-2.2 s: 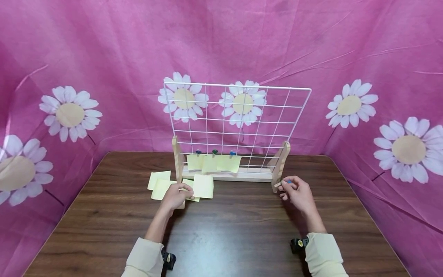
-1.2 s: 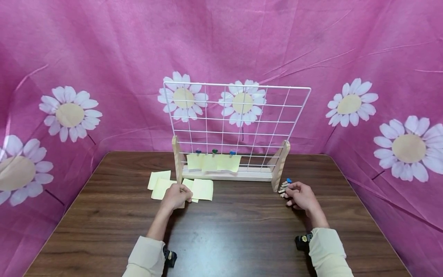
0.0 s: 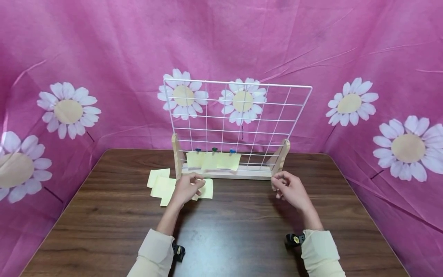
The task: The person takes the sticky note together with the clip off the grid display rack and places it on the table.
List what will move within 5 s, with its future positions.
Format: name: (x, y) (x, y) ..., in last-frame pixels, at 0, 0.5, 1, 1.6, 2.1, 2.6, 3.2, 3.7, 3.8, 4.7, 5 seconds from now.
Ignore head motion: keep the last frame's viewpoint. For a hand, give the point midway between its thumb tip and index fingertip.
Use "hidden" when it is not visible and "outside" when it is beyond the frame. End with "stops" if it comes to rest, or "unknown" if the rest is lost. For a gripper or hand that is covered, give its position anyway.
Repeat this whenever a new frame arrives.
wooden clip with blue heart: (232, 152) (232, 152) (232, 152) (232, 152) (232, 152) (232, 152) (232, 150) (233, 151) (233, 151) (237, 153) (242, 156)
left hand: (208, 181) (215, 176) (217, 173) (221, 172) (221, 170) (222, 168) (224, 169) (225, 168) (225, 168) (221, 171) (220, 172)
right hand: (278, 181) (266, 171) (259, 167) (248, 158) (240, 152) (235, 150) (233, 149) (233, 150) (233, 150) (239, 152) (245, 153)

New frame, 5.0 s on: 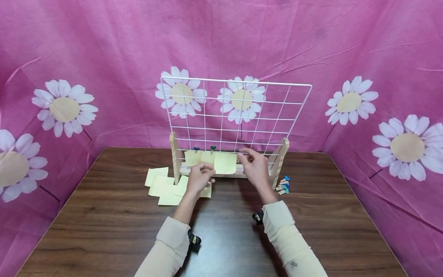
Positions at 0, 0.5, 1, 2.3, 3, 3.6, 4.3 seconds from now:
yellow sticky note: (225, 163) (224, 165) (222, 168) (213, 172) (211, 179) (209, 183) (208, 185)
wooden clip with blue heart: (241, 155) (246, 160) (253, 165) (272, 173) (281, 185) stops
left hand: (219, 171) (217, 173) (214, 174) (206, 180) (203, 186) (202, 192) (200, 196)
right hand: (244, 152) (251, 157) (256, 162) (277, 169) (290, 177) (292, 183) (291, 188)

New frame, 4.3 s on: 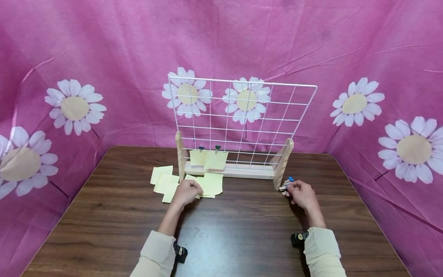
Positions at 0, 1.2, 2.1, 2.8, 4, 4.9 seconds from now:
left hand: (205, 195) (204, 191) (206, 180) (206, 172) (209, 169) (210, 166)
right hand: (295, 189) (288, 185) (267, 181) (243, 168) (230, 156) (222, 147)

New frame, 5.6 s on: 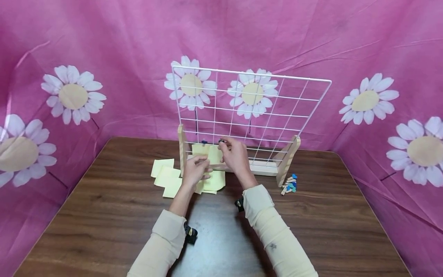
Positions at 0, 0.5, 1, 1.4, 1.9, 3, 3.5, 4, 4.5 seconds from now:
yellow sticky note: (215, 155) (216, 155) (217, 157) (219, 159) (222, 161) (217, 166) (217, 170) (220, 175) (220, 176)
wooden clip with green heart: (221, 142) (223, 144) (224, 143) (226, 144) (233, 151) (259, 164) (269, 171) (278, 177) (282, 182)
left hand: (213, 160) (214, 162) (214, 162) (214, 164) (215, 167) (211, 175) (210, 178) (212, 180) (213, 182)
right hand: (224, 139) (223, 141) (225, 139) (229, 141) (237, 146) (264, 160) (274, 168) (287, 174) (293, 179)

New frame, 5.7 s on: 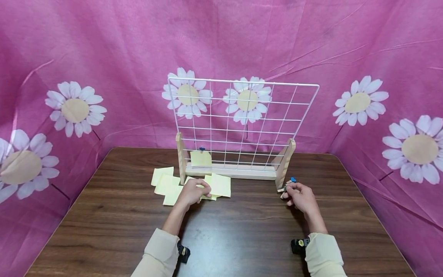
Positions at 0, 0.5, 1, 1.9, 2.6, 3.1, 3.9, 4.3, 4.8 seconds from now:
left hand: (214, 191) (213, 191) (212, 191) (209, 185) (208, 180) (202, 174) (201, 171) stops
right hand: (293, 190) (292, 190) (292, 190) (292, 186) (269, 183) (250, 175) (223, 162) (215, 155) (206, 150)

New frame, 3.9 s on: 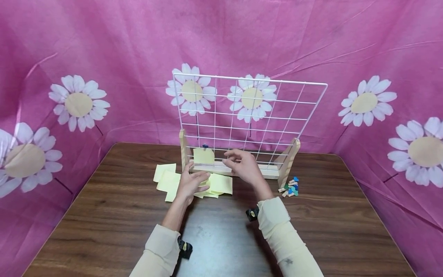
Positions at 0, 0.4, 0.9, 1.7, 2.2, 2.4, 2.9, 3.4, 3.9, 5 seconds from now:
yellow sticky note: (204, 156) (204, 156) (204, 156) (200, 158) (200, 158) (201, 158) (201, 159) (203, 161) (207, 163) (209, 166)
right hand: (227, 160) (219, 153) (210, 147) (206, 145) (206, 145) (206, 145) (207, 144) (209, 142) (217, 144) (241, 155)

